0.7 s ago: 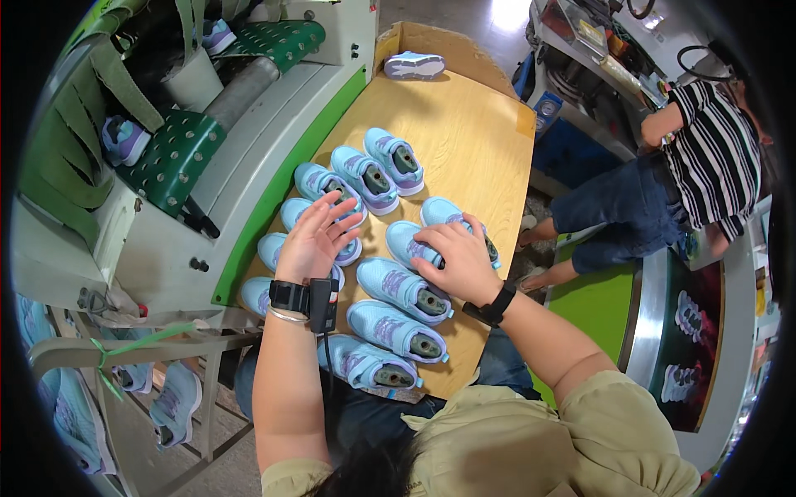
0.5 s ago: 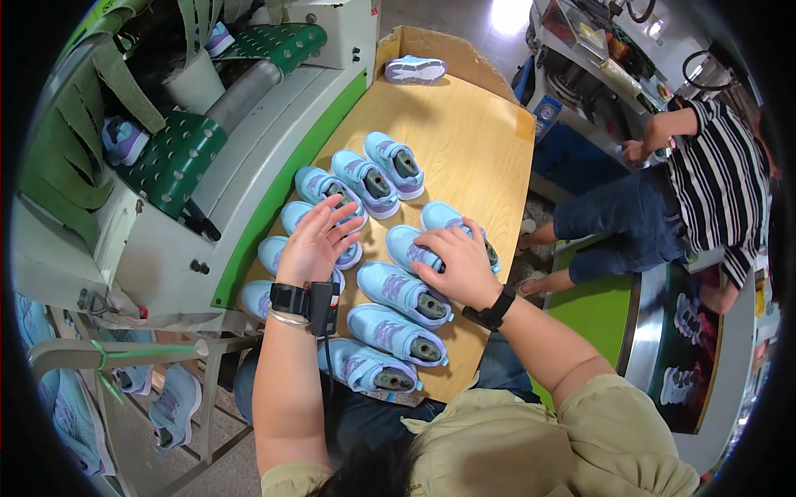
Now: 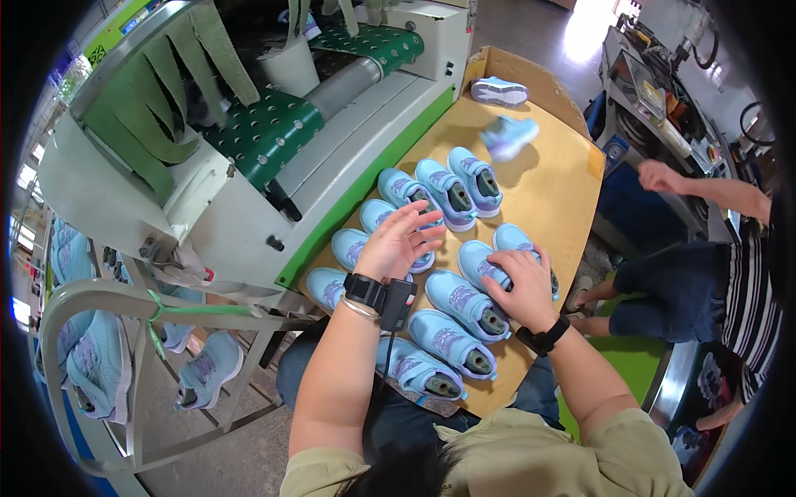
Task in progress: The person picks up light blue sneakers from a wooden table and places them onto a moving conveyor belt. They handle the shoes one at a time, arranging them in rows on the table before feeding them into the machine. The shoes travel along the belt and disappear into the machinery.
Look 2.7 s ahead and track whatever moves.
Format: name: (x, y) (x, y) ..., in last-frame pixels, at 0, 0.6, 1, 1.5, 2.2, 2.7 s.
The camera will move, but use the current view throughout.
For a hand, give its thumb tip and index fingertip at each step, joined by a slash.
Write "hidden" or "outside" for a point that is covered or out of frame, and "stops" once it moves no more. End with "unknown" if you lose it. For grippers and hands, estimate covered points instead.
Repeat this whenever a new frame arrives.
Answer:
light blue sneaker with purple sole: (509, 137) (509, 137) (509, 137) (509, 137) (448, 130) (524, 181)
left hand: (413, 211)/(425, 204) (414, 211)/(426, 205) (452, 245)/(449, 212) (439, 253)/(429, 226) (426, 239)/(415, 216) (425, 238)/(415, 215)
right hand: (489, 279)/(495, 263) (490, 279)/(495, 262) (489, 278)/(496, 261) (491, 279)/(496, 261) (444, 139)/(444, 111) (529, 201)/(532, 163)

